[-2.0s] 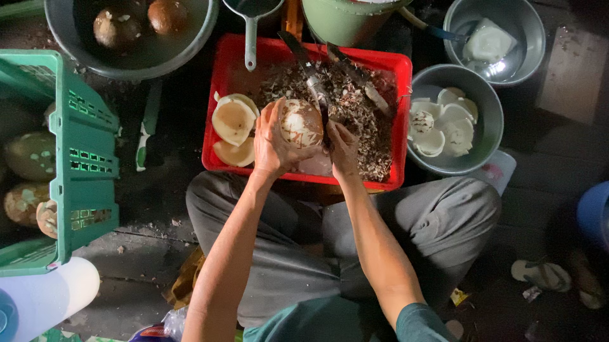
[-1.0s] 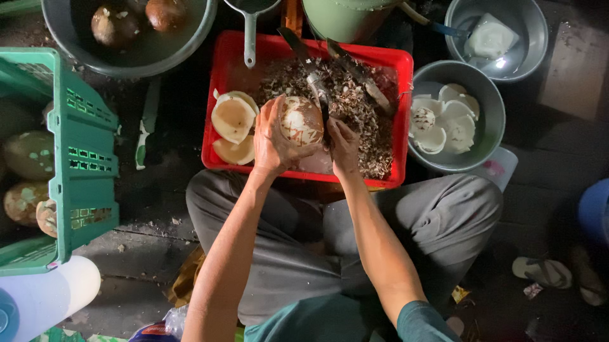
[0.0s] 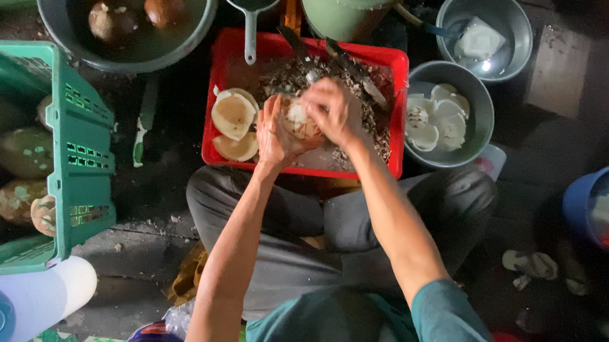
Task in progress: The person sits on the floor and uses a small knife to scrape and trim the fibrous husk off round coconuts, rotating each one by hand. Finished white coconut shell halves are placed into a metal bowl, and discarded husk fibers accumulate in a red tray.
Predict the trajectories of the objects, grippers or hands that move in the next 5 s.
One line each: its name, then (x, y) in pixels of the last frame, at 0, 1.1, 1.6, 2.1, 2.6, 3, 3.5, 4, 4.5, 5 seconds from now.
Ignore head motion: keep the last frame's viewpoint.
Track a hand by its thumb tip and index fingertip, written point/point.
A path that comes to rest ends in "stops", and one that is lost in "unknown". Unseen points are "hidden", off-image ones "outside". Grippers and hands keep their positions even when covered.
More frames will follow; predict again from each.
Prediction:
small dark peeling knife: (306, 99) (310, 103) (308, 98) (321, 103) (319, 119) (295, 112) (304, 111) (321, 121) (286, 106) (285, 110)
left hand: (318, 142)/(279, 95) (307, 140)/(279, 96) (308, 141)/(278, 102) (307, 137)/(276, 96) (284, 123)/(271, 89) (307, 130)/(276, 88) (303, 124)/(273, 91) (310, 145)/(275, 93) (314, 134)/(285, 93) (306, 134)/(279, 92)
right hand: (302, 103)/(302, 106) (313, 110)/(313, 110) (309, 102)/(311, 107) (313, 110)/(313, 113) (320, 112)/(315, 113) (310, 127)/(311, 124) (313, 113)/(312, 107) (329, 126)/(321, 117) (306, 119)/(308, 117) (305, 118)/(306, 116)

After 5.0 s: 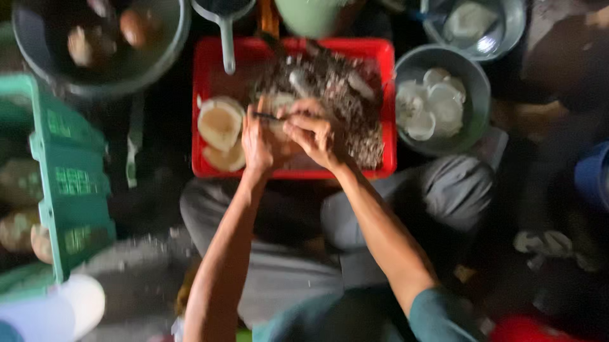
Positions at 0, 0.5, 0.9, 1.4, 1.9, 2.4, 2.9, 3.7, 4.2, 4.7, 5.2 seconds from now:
partly peeled coconut: (280, 123) (283, 126) (286, 128) (286, 127) (285, 124) (284, 123) (285, 129) (296, 130) (294, 132) (297, 136) (300, 138)
small dark peeling knife: (271, 117) (313, 110) (299, 98) (307, 104) (296, 98) (289, 105) (274, 123) (309, 113) (319, 116) (289, 107) (300, 110)
left hand: (297, 137)/(264, 99) (295, 160)/(275, 100) (300, 143)/(274, 100) (304, 142)/(267, 98) (301, 147)/(265, 101) (308, 141)/(261, 99) (313, 140)/(289, 101) (307, 144)/(276, 104) (308, 147)/(276, 111) (314, 147)/(288, 111) (309, 152)/(278, 106)
right hand: (292, 122)/(294, 120) (318, 113)/(312, 109) (296, 106)/(297, 103) (307, 112)/(305, 113) (300, 106)/(298, 114) (298, 118)/(298, 115) (299, 123)/(294, 119) (311, 113)/(315, 128) (321, 110)/(320, 122) (292, 121)/(290, 116) (306, 120)/(308, 127)

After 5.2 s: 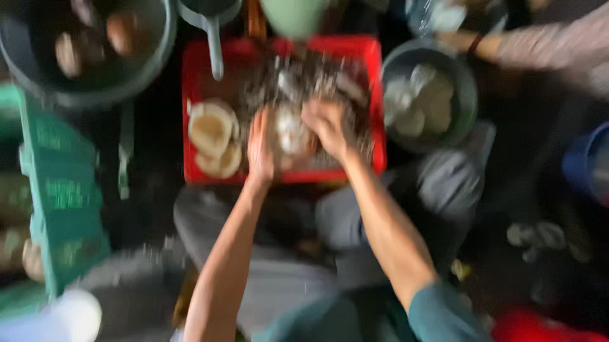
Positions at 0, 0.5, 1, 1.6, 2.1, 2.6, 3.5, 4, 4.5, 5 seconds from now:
partly peeled coconut: (293, 132) (291, 130) (295, 127) (290, 119) (293, 127) (291, 126) (284, 123) (283, 116) (277, 120) (282, 119)
small dark peeling knife: (292, 104) (302, 106) (311, 108) (314, 109) (316, 110) (312, 115) (290, 101) (275, 108) (260, 116) (278, 106)
left hand: (303, 146)/(270, 101) (302, 145)/(270, 104) (311, 146)/(271, 105) (293, 129)/(266, 96) (309, 146)/(268, 112) (305, 151)/(279, 98) (297, 132)/(264, 94) (293, 137)/(261, 97) (254, 118)/(243, 105) (305, 132)/(261, 107)
right hand: (299, 114)/(301, 121) (293, 111)/(298, 116) (313, 101)/(314, 106) (313, 112)/(307, 107) (316, 115)/(316, 118) (318, 115)/(309, 112) (297, 113)/(295, 111) (304, 117)/(298, 116) (281, 119)/(284, 115) (323, 98)/(318, 93)

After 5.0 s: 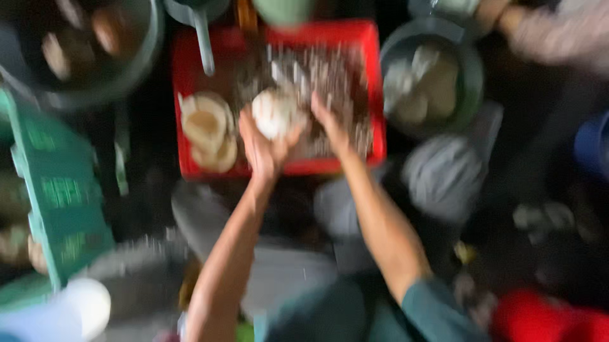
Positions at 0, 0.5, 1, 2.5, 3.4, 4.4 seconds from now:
partly peeled coconut: (278, 114) (286, 125) (284, 124) (286, 122) (273, 112) (280, 113)
small dark peeling knife: (272, 102) (288, 92) (300, 105) (303, 107) (268, 113) (304, 95)
left hand: (302, 126)/(257, 103) (300, 136)/(259, 93) (299, 140)/(254, 98) (305, 137)/(255, 101) (300, 134)/(254, 85) (298, 128)/(253, 89)
right hand: (319, 91)/(314, 86) (288, 101)/(285, 105) (298, 114)/(292, 116) (302, 111)/(299, 103) (287, 120)/(290, 116) (297, 100)/(298, 94)

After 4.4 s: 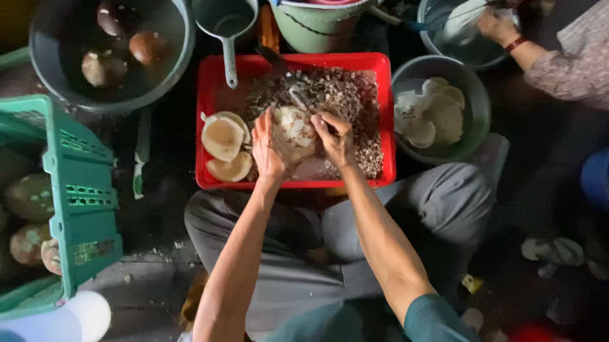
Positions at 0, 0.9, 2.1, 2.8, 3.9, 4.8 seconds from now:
small dark peeling knife: (318, 117) (277, 127) (309, 112) (302, 105) hidden (309, 113)
right hand: (311, 121)/(312, 116) (299, 132)/(299, 124) (316, 123)/(316, 122) (305, 113)/(307, 115) (309, 129)/(306, 127) (305, 120)/(304, 118)

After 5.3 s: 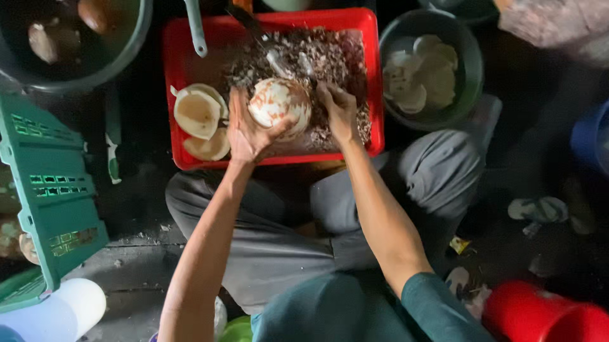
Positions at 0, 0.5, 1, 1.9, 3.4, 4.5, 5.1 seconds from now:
small dark peeling knife: (317, 88) (279, 71) (277, 74) (295, 88) (256, 89) (300, 101) (301, 98)
left hand: (294, 115)/(239, 75) (304, 123)/(265, 77) (299, 126)/(265, 80) (298, 123)/(256, 77) (289, 118)/(256, 80) (277, 105)/(245, 78) (292, 128)/(247, 78)
right hand: (320, 84)/(315, 81) (281, 80)/(284, 80) (290, 84)/(294, 83) (299, 96)/(299, 91) (280, 93)/(279, 84) (287, 110)/(291, 103) (303, 93)/(295, 92)

